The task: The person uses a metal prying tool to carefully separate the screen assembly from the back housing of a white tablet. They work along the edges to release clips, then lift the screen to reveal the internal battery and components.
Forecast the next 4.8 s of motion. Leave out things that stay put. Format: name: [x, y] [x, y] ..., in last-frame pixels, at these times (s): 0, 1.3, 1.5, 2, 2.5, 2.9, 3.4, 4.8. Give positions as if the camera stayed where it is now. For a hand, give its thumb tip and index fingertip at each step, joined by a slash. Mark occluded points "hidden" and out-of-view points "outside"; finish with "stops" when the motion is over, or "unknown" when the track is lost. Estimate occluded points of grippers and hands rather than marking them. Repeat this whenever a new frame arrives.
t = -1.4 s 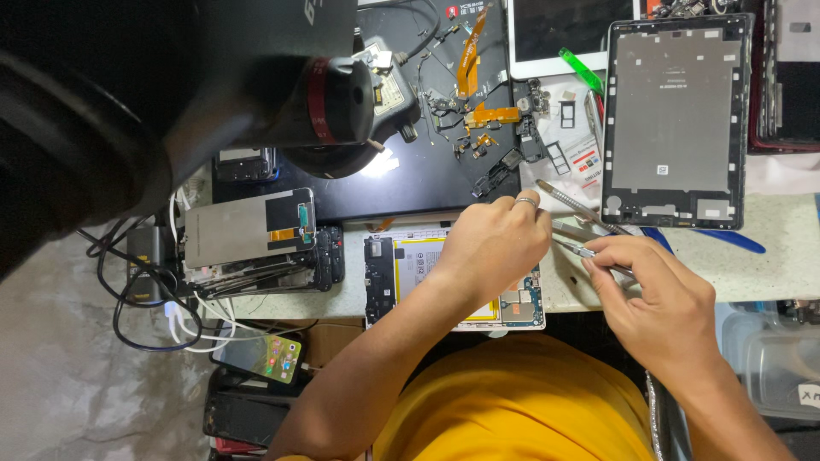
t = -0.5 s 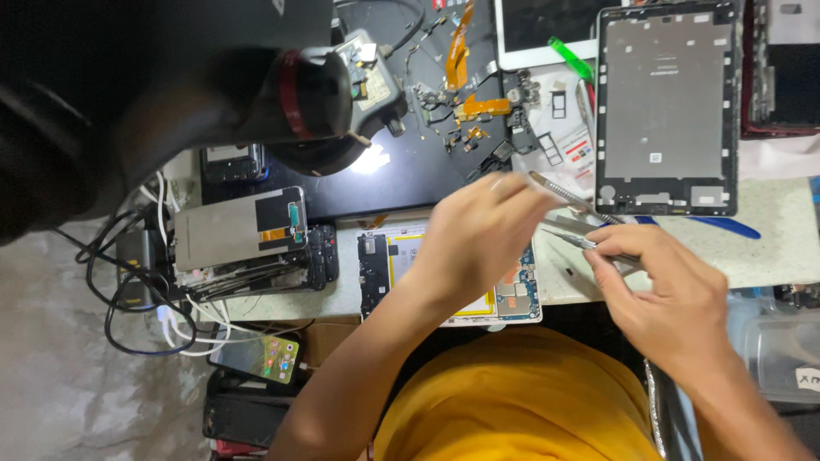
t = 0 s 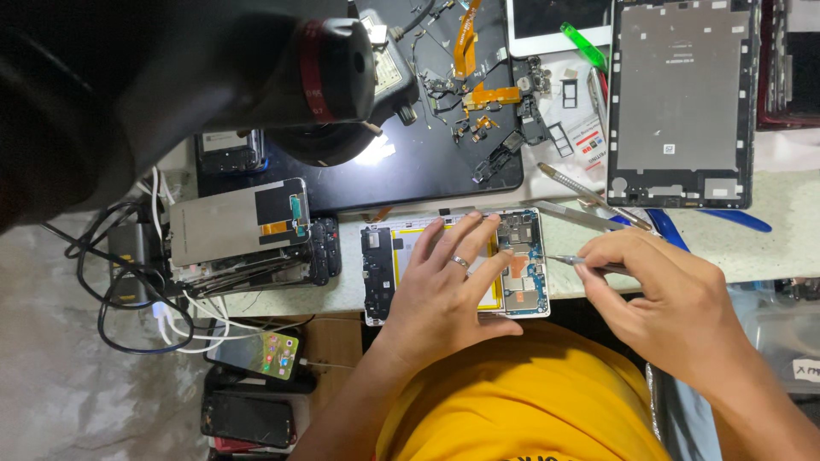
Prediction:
silver screwdriver with red cap: [594, 265] hidden hidden hidden hidden hidden hidden [497, 256]
left hand: [517, 333]/[510, 257] [526, 271]/[522, 252] [531, 268]/[534, 247] [534, 252]/[534, 235] [529, 251]/[527, 237] [530, 255]/[530, 248] [538, 249]/[546, 242] [524, 267]/[523, 252]
right hand: [588, 268]/[597, 256] [554, 268]/[541, 251] [549, 262]/[550, 246] [552, 255]/[555, 233] [544, 248]/[552, 231] [553, 253]/[550, 230] [556, 251]/[561, 235] unknown

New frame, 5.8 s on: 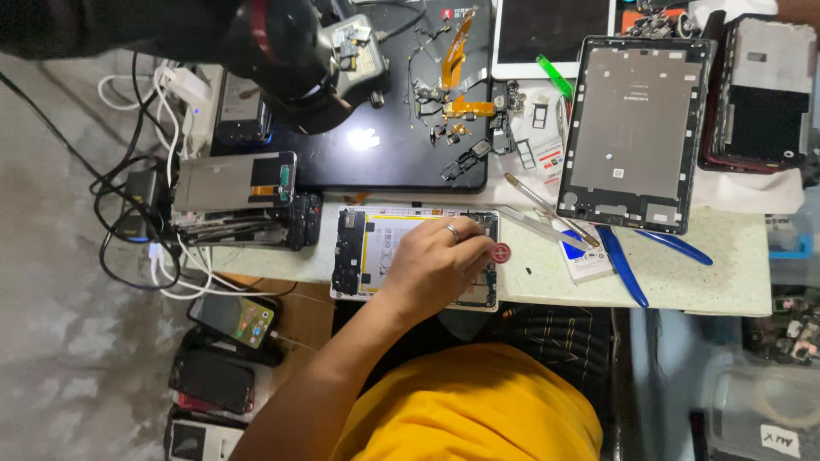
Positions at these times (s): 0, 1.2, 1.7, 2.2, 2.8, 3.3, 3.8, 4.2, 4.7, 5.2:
silver screwdriver with red cap: [491, 254] [442, 197] [453, 202] [538, 277] [475, 206] [474, 227] [474, 227] [474, 227] [474, 227] hidden
translucent plastic tool box with sticker: hidden [449, 79] [451, 75] [451, 75] [451, 75] [451, 75] [469, 83] [493, 123] [523, 144] [530, 175]
left hand: [492, 258]/[487, 248] [482, 251]/[472, 241] [478, 263]/[474, 238] [575, 177]/[596, 157] [435, 190]/[425, 181] [456, 201]/[436, 175] [465, 181]/[442, 128] [485, 144]/[461, 92] [518, 169]/[487, 124] [437, 170]/[532, 176]
right hand: [750, 279]/[755, 253] [456, 73]/[491, 62] [487, 236]/[487, 188] [565, 294]/[552, 269] [529, 278]/[506, 244] [518, 103]/[531, 90] [519, 58]/[523, 85] [560, 112]/[561, 124] [550, 227]/[592, 190] [466, 298]/[487, 248]

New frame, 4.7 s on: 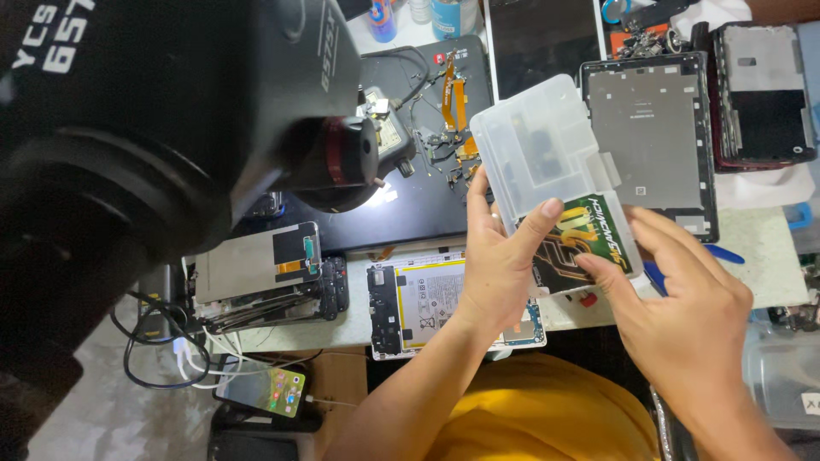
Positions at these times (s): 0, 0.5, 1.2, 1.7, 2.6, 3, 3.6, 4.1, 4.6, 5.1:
translucent plastic tool box with sticker: [556, 186] [568, 214] [548, 222] [543, 231] [542, 241] [530, 235] [530, 240] [528, 249] [490, 250] [469, 257]
black screwdriver with yellow cap: hidden hidden [551, 272] [551, 272] [551, 272] [551, 272] [550, 229] [670, 217] [497, 274] [483, 287]
left hand: [549, 206]/[501, 160] [459, 210]/[550, 203] [442, 231]/[519, 225] [457, 254]/[531, 239] [472, 277]/[537, 234] [455, 266]/[526, 246] [470, 275]/[534, 240] [526, 268]/[464, 197] [485, 269]/[490, 247] [460, 271]/[469, 277]
right hand: [590, 258]/[625, 220] [526, 341]/[544, 292] [566, 289]/[561, 270] [570, 255]/[575, 231] [541, 244]/[534, 214] [535, 268]/[536, 235] [542, 229]/[552, 219] [643, 175]/[629, 166] [493, 257]/[491, 247] [493, 288]/[494, 279]

